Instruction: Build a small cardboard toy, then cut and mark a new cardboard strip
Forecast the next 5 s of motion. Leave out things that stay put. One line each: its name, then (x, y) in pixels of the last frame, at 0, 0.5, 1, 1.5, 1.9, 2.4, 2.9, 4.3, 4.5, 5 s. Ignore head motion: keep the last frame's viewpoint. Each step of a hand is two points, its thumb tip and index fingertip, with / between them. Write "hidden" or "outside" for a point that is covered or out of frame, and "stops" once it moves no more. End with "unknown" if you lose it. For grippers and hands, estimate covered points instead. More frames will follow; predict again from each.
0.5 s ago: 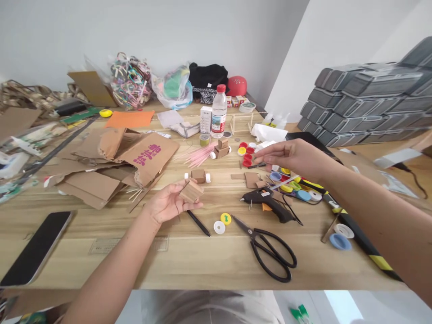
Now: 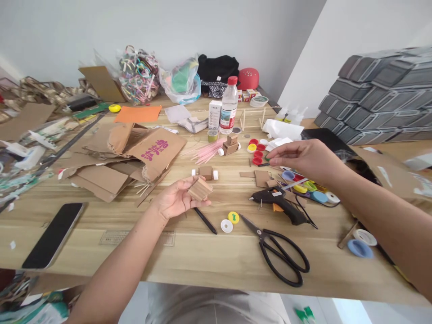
small folded cardboard piece: (200, 189) (202, 189) (205, 191) (208, 198) (215, 210) (206, 184) (206, 177) (204, 163) (205, 163) (205, 157)
left hand: (191, 185)/(202, 179) (194, 184)/(202, 180) (198, 186)/(206, 182) (205, 193)/(212, 186) (214, 203)/(218, 196) (206, 185)/(202, 175) (208, 179)/(203, 168) (201, 173)/(201, 159) (201, 172)/(202, 159) (198, 166)/(201, 151)
right hand: (256, 163)/(267, 160) (260, 167)/(261, 166) (213, 196)/(202, 182) (210, 198)/(199, 191) (220, 205)/(205, 199) (218, 193)/(211, 175) (206, 186)/(201, 175) (200, 171)/(207, 166) (201, 172)/(208, 166) (206, 166)/(205, 155)

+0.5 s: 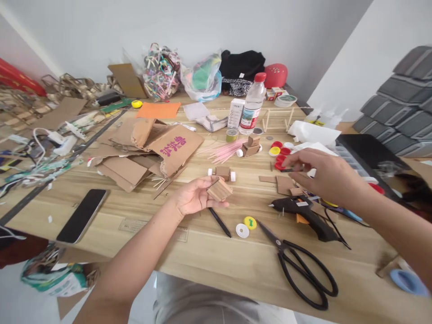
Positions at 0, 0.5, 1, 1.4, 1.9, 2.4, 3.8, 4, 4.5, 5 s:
small folded cardboard piece: (220, 190) (222, 192) (226, 200) (232, 212) (223, 185) (224, 177) (221, 163) (222, 163) (223, 157) (222, 158)
left hand: (212, 184)/(219, 180) (215, 186)/(223, 182) (223, 194)/(230, 188) (231, 205)/(235, 198) (223, 186)/(220, 175) (226, 180)/(221, 168) (217, 172)/(218, 159) (217, 172)/(219, 158) (215, 165)/(219, 150) (215, 164)/(227, 151)
right hand: (286, 173)/(287, 172) (232, 198)/(221, 182) (229, 200)/(217, 191) (237, 209)/(222, 200) (236, 196)/(229, 177) (224, 187)/(219, 176) (217, 171)/(224, 166) (217, 172)/(225, 167) (224, 167)/(223, 154) (218, 171)/(218, 152)

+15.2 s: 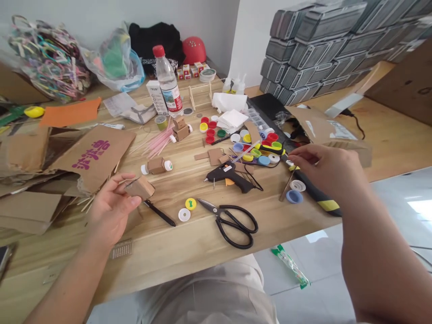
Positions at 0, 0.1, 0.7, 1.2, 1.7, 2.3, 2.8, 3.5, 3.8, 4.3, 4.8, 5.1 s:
small folded cardboard piece: (140, 189) (140, 188) (138, 222) (155, 215) (172, 191) (173, 196) stops
long black marker pen: (221, 140) (221, 140) (221, 140) (218, 141) (220, 149) (192, 182) (183, 185) (186, 185) (198, 200) (185, 223) (187, 221) (188, 221)
left hand: (146, 193)/(133, 177) (146, 194)/(133, 178) (138, 230)/(127, 209) (157, 225)/(147, 204) (173, 198)/(164, 181) (173, 203)/(162, 182) (175, 206)/(165, 186) (175, 205)/(164, 182) (173, 201)/(163, 182) stops
right hand: (286, 158)/(286, 161) (281, 158)/(282, 163) (241, 161)/(238, 165) (216, 142)/(215, 147) (179, 140)/(199, 160) (180, 190)/(167, 187) (171, 196)/(164, 187) (171, 195)/(171, 186) (181, 204)/(193, 211) (172, 210)/(164, 218) (176, 208)/(172, 217) (178, 207)/(172, 216)

